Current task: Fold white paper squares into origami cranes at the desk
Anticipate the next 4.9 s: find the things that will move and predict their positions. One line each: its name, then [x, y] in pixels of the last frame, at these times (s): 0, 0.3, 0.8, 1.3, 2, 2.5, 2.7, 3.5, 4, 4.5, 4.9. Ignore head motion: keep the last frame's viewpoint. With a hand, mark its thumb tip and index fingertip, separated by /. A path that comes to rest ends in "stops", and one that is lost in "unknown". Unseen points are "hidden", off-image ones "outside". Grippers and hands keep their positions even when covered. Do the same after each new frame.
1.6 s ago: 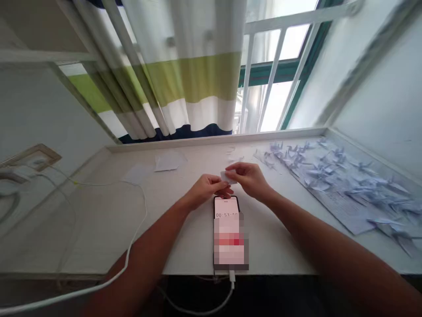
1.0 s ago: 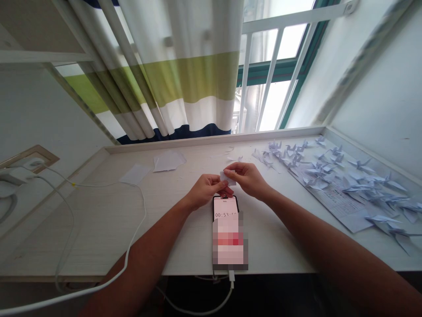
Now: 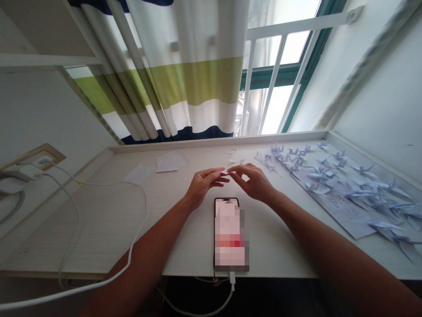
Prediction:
small folded white origami paper: [225, 173] [224, 170] [224, 168] [225, 169] [225, 172] [224, 175] [227, 179] [236, 187] [230, 172] stops
left hand: [222, 170]/[227, 168] [223, 171]/[221, 163] [225, 173]/[224, 166] [227, 174]/[224, 168] [231, 177]/[224, 174] [232, 179]/[229, 182] [234, 185]/[229, 191] [233, 188]/[232, 194] [230, 177]/[232, 180] [234, 180]/[233, 184] [231, 181]/[236, 183]
right hand: [231, 174]/[226, 175] [229, 178]/[219, 177] [227, 173]/[227, 174] [227, 171]/[229, 171] [227, 173]/[236, 171] [226, 175]/[231, 169] [227, 179]/[221, 172] [237, 182]/[238, 186] [224, 176]/[226, 166] [226, 174]/[226, 169] [228, 175]/[226, 168]

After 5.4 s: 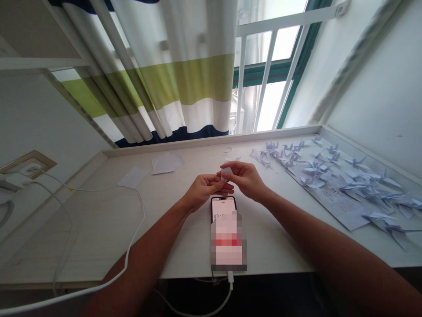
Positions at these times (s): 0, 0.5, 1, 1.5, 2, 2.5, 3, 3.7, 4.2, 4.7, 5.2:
small folded white origami paper: [226, 173] [227, 175] [221, 168] [221, 169] [223, 176] [217, 169] [216, 172] [220, 175] stops
left hand: [228, 181]/[231, 183] [230, 182]/[233, 185] [224, 172]/[228, 174] [224, 171]/[227, 176] [229, 176]/[228, 183] [219, 169]/[222, 173] [215, 167]/[218, 172] [220, 174]/[220, 171] [221, 174]/[221, 172] [219, 172]/[220, 172] [220, 172]/[220, 177]
right hand: [222, 174]/[220, 168] [221, 173]/[221, 168] [222, 171]/[223, 164] [222, 167]/[222, 166] [221, 170]/[221, 165] [221, 172]/[219, 171] [217, 176]/[217, 176] [219, 171]/[222, 174] [220, 172]/[219, 172] stops

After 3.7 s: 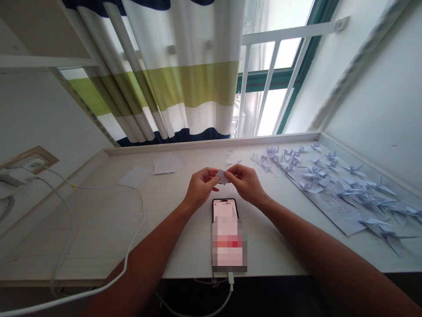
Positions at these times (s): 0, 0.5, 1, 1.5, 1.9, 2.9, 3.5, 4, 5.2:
right hand: [222, 173]/[224, 176] [222, 174]/[221, 174] [222, 177]/[223, 172] [222, 177]/[222, 173] [223, 175]/[223, 176] [223, 175]/[222, 176] [225, 183]/[216, 182] [226, 183]/[219, 182] [223, 177]/[220, 176]

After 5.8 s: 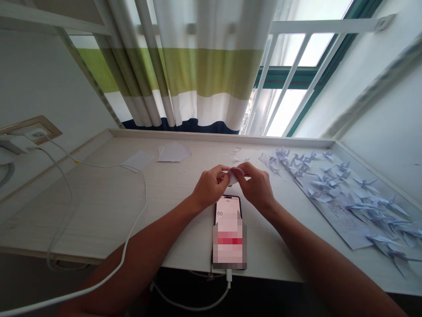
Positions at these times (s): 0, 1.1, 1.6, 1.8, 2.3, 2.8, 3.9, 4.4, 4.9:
small folded white origami paper: [231, 177] [230, 173] [230, 173] [230, 172] [233, 170] [232, 170] [225, 166] [229, 167] [233, 166]
left hand: [233, 174]/[234, 171] [229, 172]/[229, 167] [229, 172]/[229, 169] [230, 175]/[227, 169] [232, 173]/[233, 168] [231, 171]/[230, 167] [226, 165]/[224, 164] [225, 166]/[224, 158] [230, 174]/[229, 170]
right hand: [234, 169]/[234, 172] [232, 174]/[229, 166] [233, 174]/[228, 169] [233, 173]/[231, 170] [236, 168]/[239, 166] [236, 169]/[238, 167] [229, 177]/[223, 171] [234, 171]/[236, 169] [237, 168]/[239, 168]

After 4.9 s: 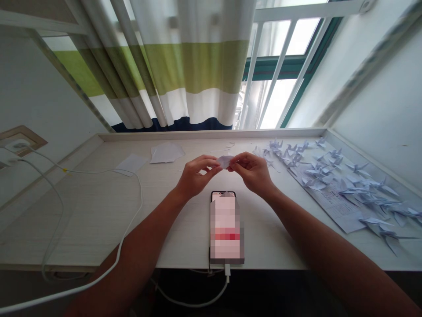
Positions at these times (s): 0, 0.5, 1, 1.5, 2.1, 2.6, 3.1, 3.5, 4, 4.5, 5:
small folded white origami paper: [225, 162] [227, 161] [223, 167] [221, 174] stops
left hand: [222, 170]/[222, 166] [219, 170]/[221, 164] [218, 172]/[219, 172] [216, 178]/[215, 179] [216, 176]/[215, 178] [216, 178]/[214, 181] [217, 175]/[214, 171] [215, 177]/[213, 173] [220, 176]/[216, 170] [216, 178]/[215, 170] [218, 175]/[219, 173]
right hand: [228, 164]/[231, 163] [233, 161]/[234, 160] [229, 167]/[227, 165] [228, 174]/[227, 174] [227, 174]/[222, 176] [223, 177]/[222, 178] [223, 178]/[222, 176] [223, 178]/[222, 176] [225, 175]/[227, 170] [226, 174]/[226, 171] [225, 173]/[225, 174]

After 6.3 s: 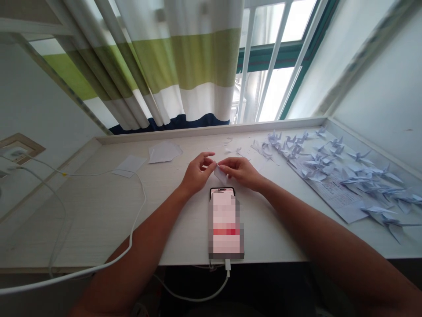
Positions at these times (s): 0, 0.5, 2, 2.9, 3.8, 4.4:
small folded white origami paper: [220, 173] [220, 164] [219, 171] [218, 175] [218, 176] [219, 172]
left hand: [216, 163]/[216, 156] [226, 171]/[220, 174] [222, 164]/[223, 169] [226, 168]/[222, 170] stops
right hand: [219, 167]/[216, 167] [218, 165]/[219, 160] [220, 163]/[219, 159] [220, 164]/[222, 168] [219, 167]/[220, 169] [223, 166]/[219, 159]

